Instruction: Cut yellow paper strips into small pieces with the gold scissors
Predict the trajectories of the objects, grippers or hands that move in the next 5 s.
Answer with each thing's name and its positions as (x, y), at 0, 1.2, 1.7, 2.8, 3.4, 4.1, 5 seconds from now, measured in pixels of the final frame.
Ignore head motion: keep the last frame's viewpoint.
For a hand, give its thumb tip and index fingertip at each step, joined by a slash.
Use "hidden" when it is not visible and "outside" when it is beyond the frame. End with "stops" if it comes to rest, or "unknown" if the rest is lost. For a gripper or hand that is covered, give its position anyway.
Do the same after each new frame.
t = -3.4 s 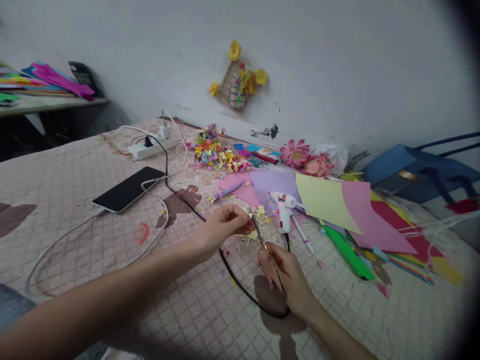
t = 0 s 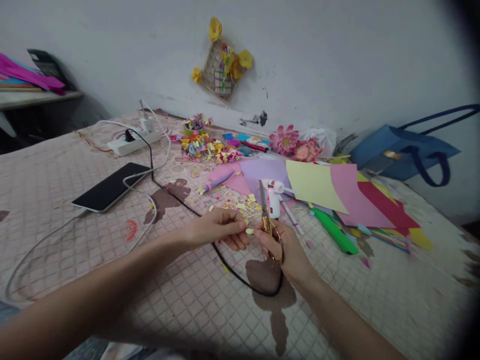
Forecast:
gold scissors: (266, 220) (261, 222) (271, 250) (274, 251) (274, 252) (269, 246) (262, 239)
small yellow paper piece: (250, 231) (244, 223) (239, 219) (238, 220) (238, 220) (242, 211) (244, 211)
left hand: (251, 228)/(248, 235) (248, 228)/(243, 229) (241, 223)/(236, 222) (240, 224)/(235, 223) (239, 224)/(236, 223) (243, 217)/(238, 217) (246, 214)/(243, 219)
right hand: (254, 231)/(256, 237) (257, 230)/(255, 242) (271, 254)/(276, 272) (273, 257)/(277, 273) (273, 256)/(279, 272) (267, 253)/(269, 268) (260, 243)/(260, 261)

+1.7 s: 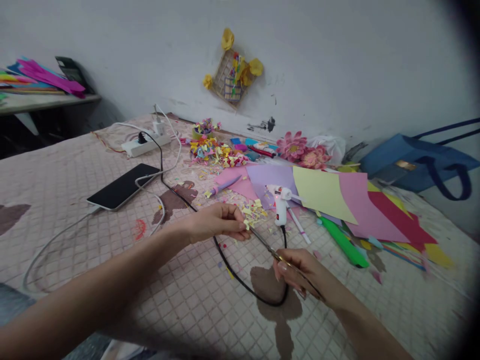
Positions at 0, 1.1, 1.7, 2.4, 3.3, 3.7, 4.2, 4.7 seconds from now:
gold scissors: (278, 258) (281, 259) (281, 260) (276, 253) (269, 246) stops
left hand: (249, 228)/(243, 227) (248, 230)/(243, 228) (247, 230)/(243, 228) (251, 222)/(246, 222) (254, 220)/(250, 224) stops
right hand: (278, 262)/(282, 280) (281, 266)/(284, 282) (280, 264)/(285, 281) (274, 261)/(276, 276) (267, 250)/(266, 269) (264, 249)/(266, 269) (262, 250)/(268, 271) (265, 251)/(276, 273)

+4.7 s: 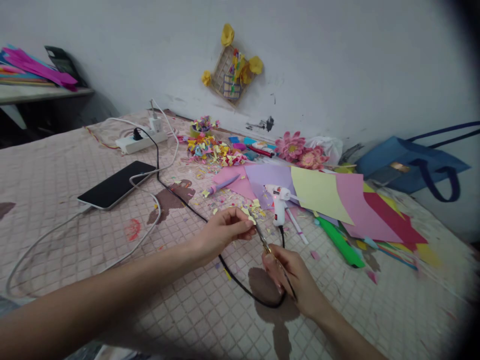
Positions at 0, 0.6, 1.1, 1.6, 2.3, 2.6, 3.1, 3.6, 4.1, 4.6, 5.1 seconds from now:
gold scissors: (267, 249) (271, 220) (270, 220) (268, 222) (267, 221) (267, 221) (268, 221) (268, 220) (268, 221) (267, 221) (265, 223)
small yellow paper piece: (252, 220) (253, 226) (251, 227) (252, 233) (251, 228) (251, 227) (252, 227) (251, 226) (252, 226) (252, 226) (250, 229)
left hand: (254, 223)/(248, 225) (257, 230)/(250, 231) (254, 224)/(250, 232) (257, 234)/(253, 236) (255, 229)/(251, 229) (255, 229)/(251, 228) (254, 227)/(251, 227) (253, 226)/(250, 227) (254, 227)/(250, 227) (254, 225)/(252, 226) (254, 227)/(248, 229)
right hand: (264, 252)/(274, 275) (259, 233)/(259, 237) (258, 231)/(257, 237) (258, 231)/(259, 240) (254, 234)/(253, 238) (254, 233)/(253, 238) (254, 231)/(254, 237) (254, 231)/(253, 236) (254, 230)/(255, 236) (254, 230)/(255, 236) (254, 234)/(255, 239)

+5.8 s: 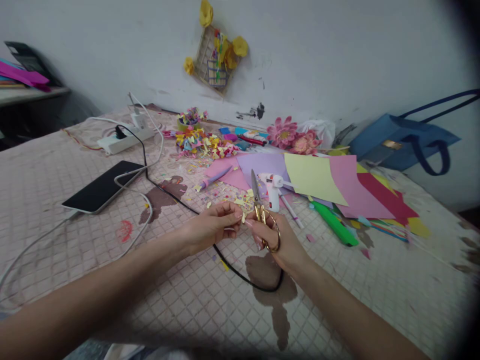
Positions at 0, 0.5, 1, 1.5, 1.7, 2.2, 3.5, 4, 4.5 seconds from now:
gold scissors: (259, 210) (260, 211) (263, 209) (261, 213) (258, 215) (260, 215) (306, 244) (314, 234) (311, 222)
small yellow paper piece: (244, 217) (245, 219) (246, 218) (244, 223) (243, 227) (240, 219) hidden hidden (241, 213)
left hand: (244, 214)/(240, 218) (247, 215)/(243, 220) (248, 221)/(246, 218) (246, 221)/(244, 223) (247, 228)/(241, 230) (237, 217)/(231, 217) (207, 202)/(214, 206) (218, 199)/(218, 202) (245, 213)/(242, 218)
right hand: (246, 222)/(246, 226) (248, 221)/(248, 225) (251, 219)/(252, 222) (249, 225)/(252, 228) (249, 228)/(251, 232) (248, 224)/(251, 228) (303, 255)/(307, 257) (310, 243)/(319, 250) (311, 229)/(320, 232)

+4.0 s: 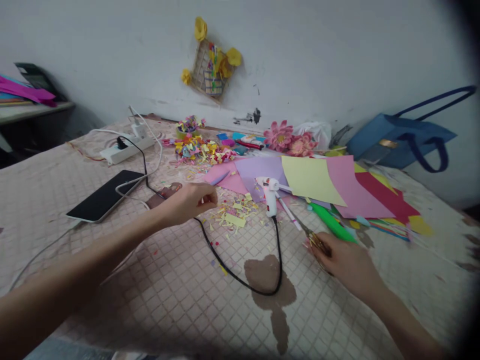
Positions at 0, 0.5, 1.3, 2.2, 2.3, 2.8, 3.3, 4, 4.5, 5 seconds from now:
gold scissors: (311, 236) (310, 224) hidden (309, 224) stops
small yellow paper piece: hidden (238, 217) (238, 223) (239, 232) (240, 233) (240, 232) (239, 234) (241, 233) (240, 238) (237, 231)
left hand: (216, 205)/(216, 207) (241, 217)/(239, 223) (237, 226)/(233, 218) (238, 225)/(237, 226) (239, 225)/(238, 229) (240, 231)/(238, 236) (242, 233)/(240, 242) (242, 231)/(239, 240) (244, 238)/(241, 243) (240, 232)/(237, 238)
right hand: (308, 244)/(318, 251) (310, 231)/(318, 233) unknown

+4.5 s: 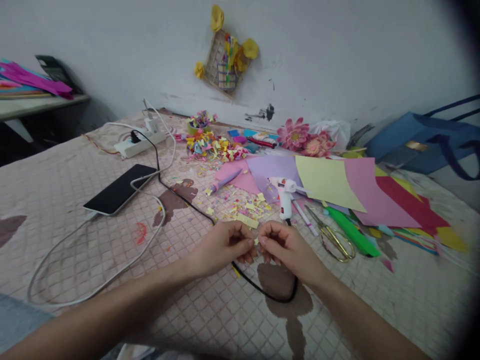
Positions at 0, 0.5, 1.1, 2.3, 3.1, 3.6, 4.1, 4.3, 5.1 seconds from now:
small yellow paper piece: (256, 241) (253, 233) (249, 222) (247, 214) (257, 229) (257, 230) (256, 231) (256, 230) (268, 223)
left hand: (260, 242)/(256, 246) (258, 235)/(252, 241) (252, 221)/(246, 228) (248, 213)/(243, 222) (260, 223)/(258, 235) (261, 224)/(258, 236) (260, 225)/(257, 236) (259, 224)/(256, 233) (269, 220)/(267, 225)
right hand: (258, 238)/(262, 247) (263, 231)/(263, 244) (271, 226)/(274, 239) (281, 220)/(279, 230) (260, 225)/(261, 233) (260, 224)/(261, 233) (260, 226)/(260, 234) (260, 225)/(262, 234) (271, 218)/(271, 227)

